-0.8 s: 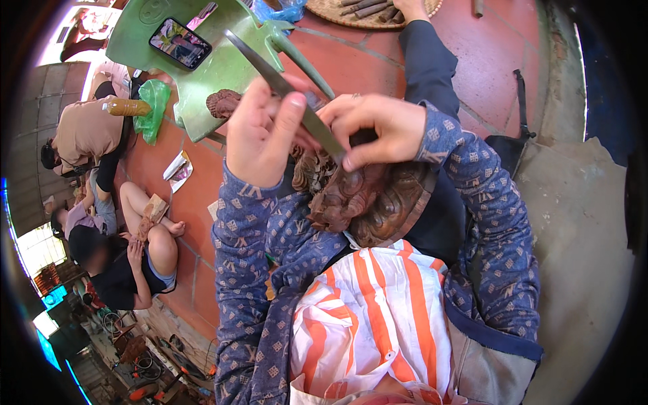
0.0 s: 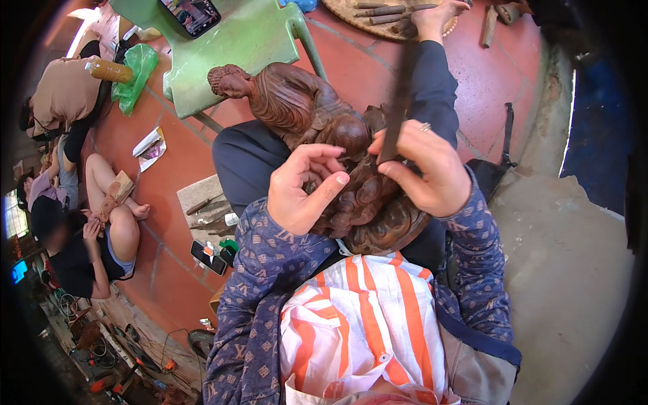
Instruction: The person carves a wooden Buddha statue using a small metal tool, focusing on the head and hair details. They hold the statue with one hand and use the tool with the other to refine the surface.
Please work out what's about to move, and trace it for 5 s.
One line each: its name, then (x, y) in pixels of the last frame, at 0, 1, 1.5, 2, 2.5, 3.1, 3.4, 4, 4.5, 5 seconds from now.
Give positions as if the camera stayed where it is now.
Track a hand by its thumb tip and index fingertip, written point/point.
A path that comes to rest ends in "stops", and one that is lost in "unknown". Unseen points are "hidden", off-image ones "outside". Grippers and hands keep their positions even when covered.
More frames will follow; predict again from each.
long flat metal carving blade: (399, 99) (303, 119) (296, 117) (307, 105) (328, 96) (332, 86) (337, 88) (344, 91) (345, 94) (339, 93)
dark wooden Buddha statue: (339, 147) (335, 149) (334, 150) (332, 147) (336, 151) (327, 153) stops
left hand: (346, 176)/(337, 153) (353, 151)/(341, 136) (350, 151)/(336, 134) (354, 143)/(342, 130) (360, 131)/(347, 110) (350, 115)/(344, 102) (354, 116)/(349, 102) (358, 116)/(353, 103) stops
right hand: (385, 170)/(387, 154) (368, 173)/(371, 162) (364, 171)/(368, 159) (366, 166)/(369, 155) (376, 169)/(376, 156) (365, 165)/(374, 157) stops

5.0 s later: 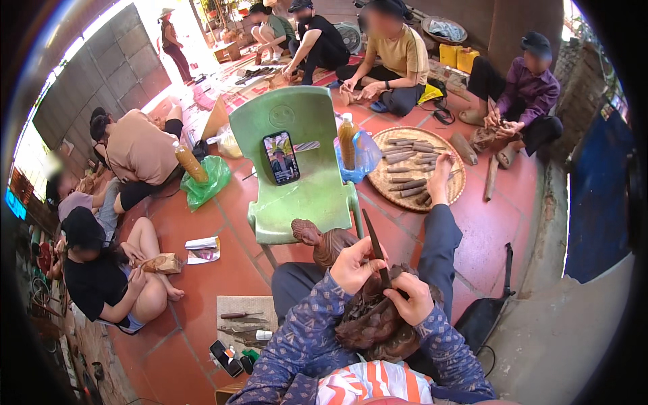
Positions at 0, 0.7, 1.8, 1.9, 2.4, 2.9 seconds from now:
long flat metal carving blade: (377, 249) (381, 248) (383, 245) (383, 248) (386, 242) (398, 245)

